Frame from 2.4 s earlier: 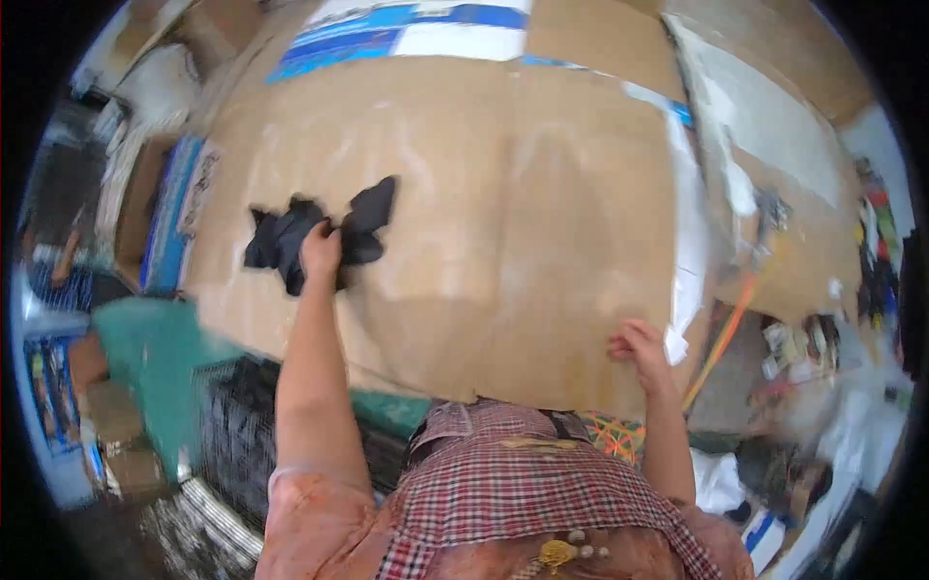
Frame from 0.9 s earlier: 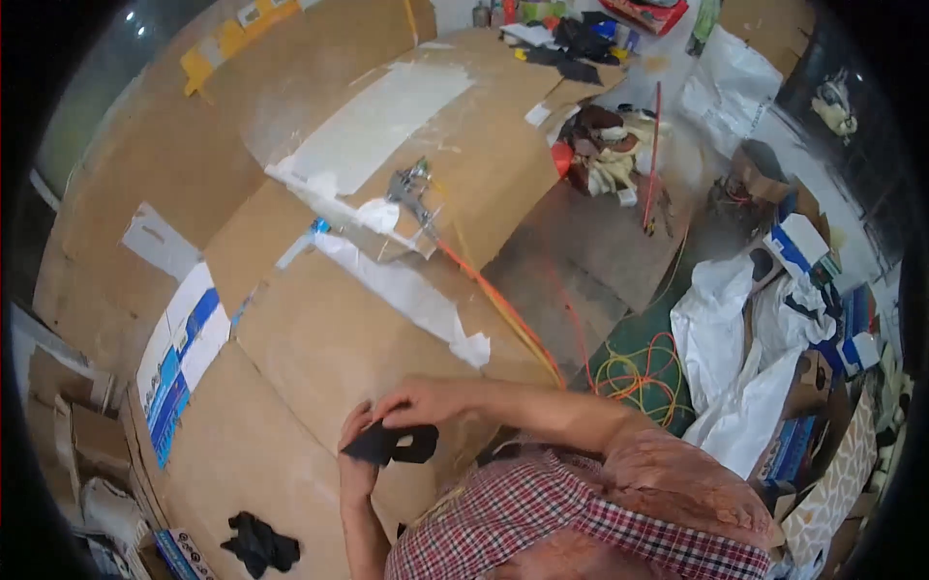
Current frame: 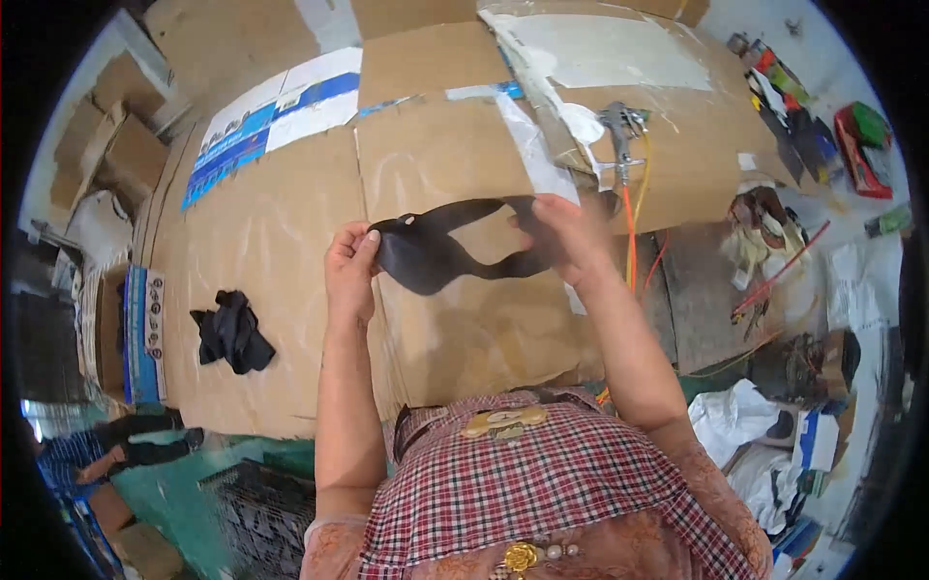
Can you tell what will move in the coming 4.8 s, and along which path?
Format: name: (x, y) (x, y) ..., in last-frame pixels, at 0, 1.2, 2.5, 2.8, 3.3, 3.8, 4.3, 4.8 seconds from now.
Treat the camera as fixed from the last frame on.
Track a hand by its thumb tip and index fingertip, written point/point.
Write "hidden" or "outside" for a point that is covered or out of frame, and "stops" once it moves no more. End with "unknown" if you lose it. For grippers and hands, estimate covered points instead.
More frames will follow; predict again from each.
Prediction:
black V-shaped fabric cutout: (453, 249) (471, 289) (479, 192) (474, 184) (475, 176) stops
metal spray gun with hoses: (621, 133) (621, 133) (621, 133) (621, 133) (614, 125) (692, 200) (644, 244) (673, 237)
left hand: (379, 238)/(378, 235) (442, 284)/(447, 263) (437, 165)/(431, 170) (430, 164)/(419, 158) (493, 226)/(490, 207) (502, 238)/(492, 208) (507, 239)/(499, 208) (509, 239)/(499, 207)
right hand: (539, 207)/(528, 207) (483, 283)/(469, 270) (501, 141)/(499, 140) (529, 120)/(533, 109) (610, 130)/(626, 108) (677, 212)/(678, 194) (632, 271)/(629, 226) (659, 263)/(662, 229)

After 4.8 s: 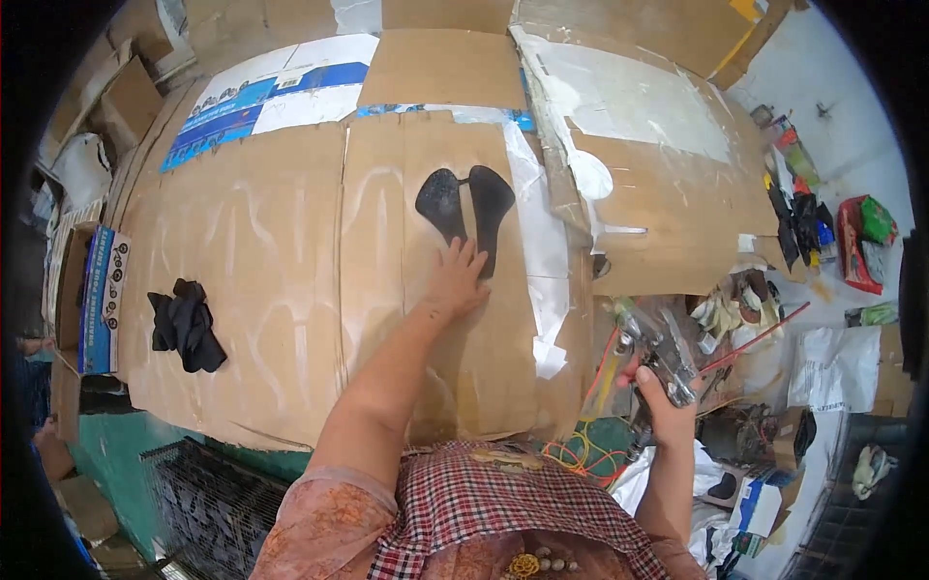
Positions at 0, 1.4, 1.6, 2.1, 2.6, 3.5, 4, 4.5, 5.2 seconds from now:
metal spray gun with hoses: (660, 348) (663, 364) (651, 379) (660, 386) (656, 387) (645, 383) (664, 376) (675, 374) (675, 351)
left hand: (486, 288)/(483, 252) (498, 318)/(491, 281) (497, 325)/(490, 287) unknown
right hand: (640, 374)/(651, 334) (641, 388)/(652, 345) (635, 398)/(644, 349) (644, 404)/(653, 357) (643, 406)/(655, 358) (630, 410)/(641, 356) (644, 404)/(651, 352) (653, 399)/(664, 354) (660, 375)/(658, 357)

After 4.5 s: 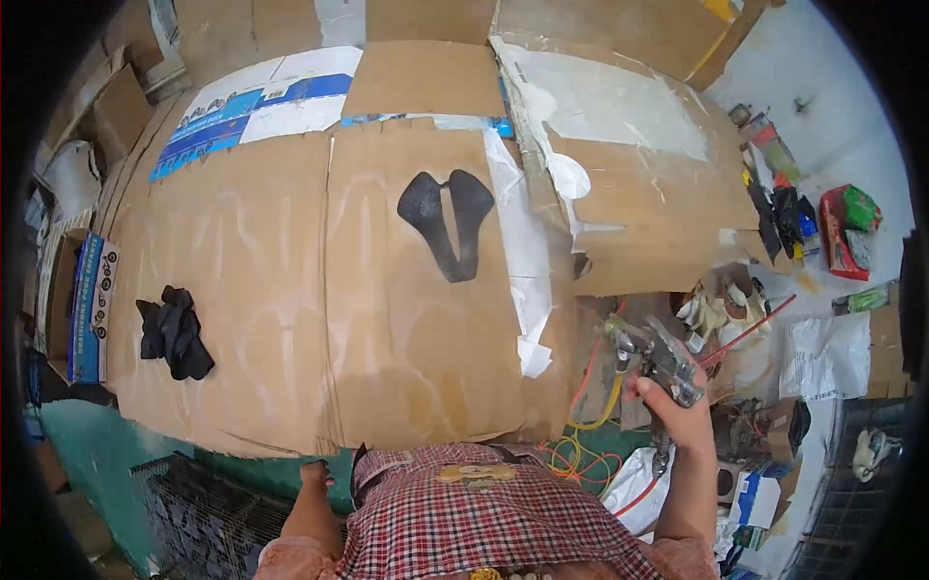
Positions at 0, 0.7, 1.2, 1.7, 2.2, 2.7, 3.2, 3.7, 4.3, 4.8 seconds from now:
metal spray gun with hoses: (662, 357) (660, 332) (622, 327) (626, 328) (647, 337) (669, 333) (661, 350) (644, 340) (656, 383) (655, 407)
left hand: (322, 459)/(326, 461) (332, 451)/(336, 452) (338, 473)/(336, 469) (335, 459)/(335, 456) (328, 443)/(330, 443) (329, 435)/(331, 434) (332, 434)/(333, 433) unknown
right hand: (642, 382)/(649, 338) (646, 357)/(643, 340) (604, 356)/(609, 309) (610, 358)/(608, 309) (630, 369)/(636, 322) (653, 352)/(649, 337) (647, 367)/(644, 349) (621, 372)/(625, 325) (640, 412)/(646, 358) (640, 438)/(648, 383)

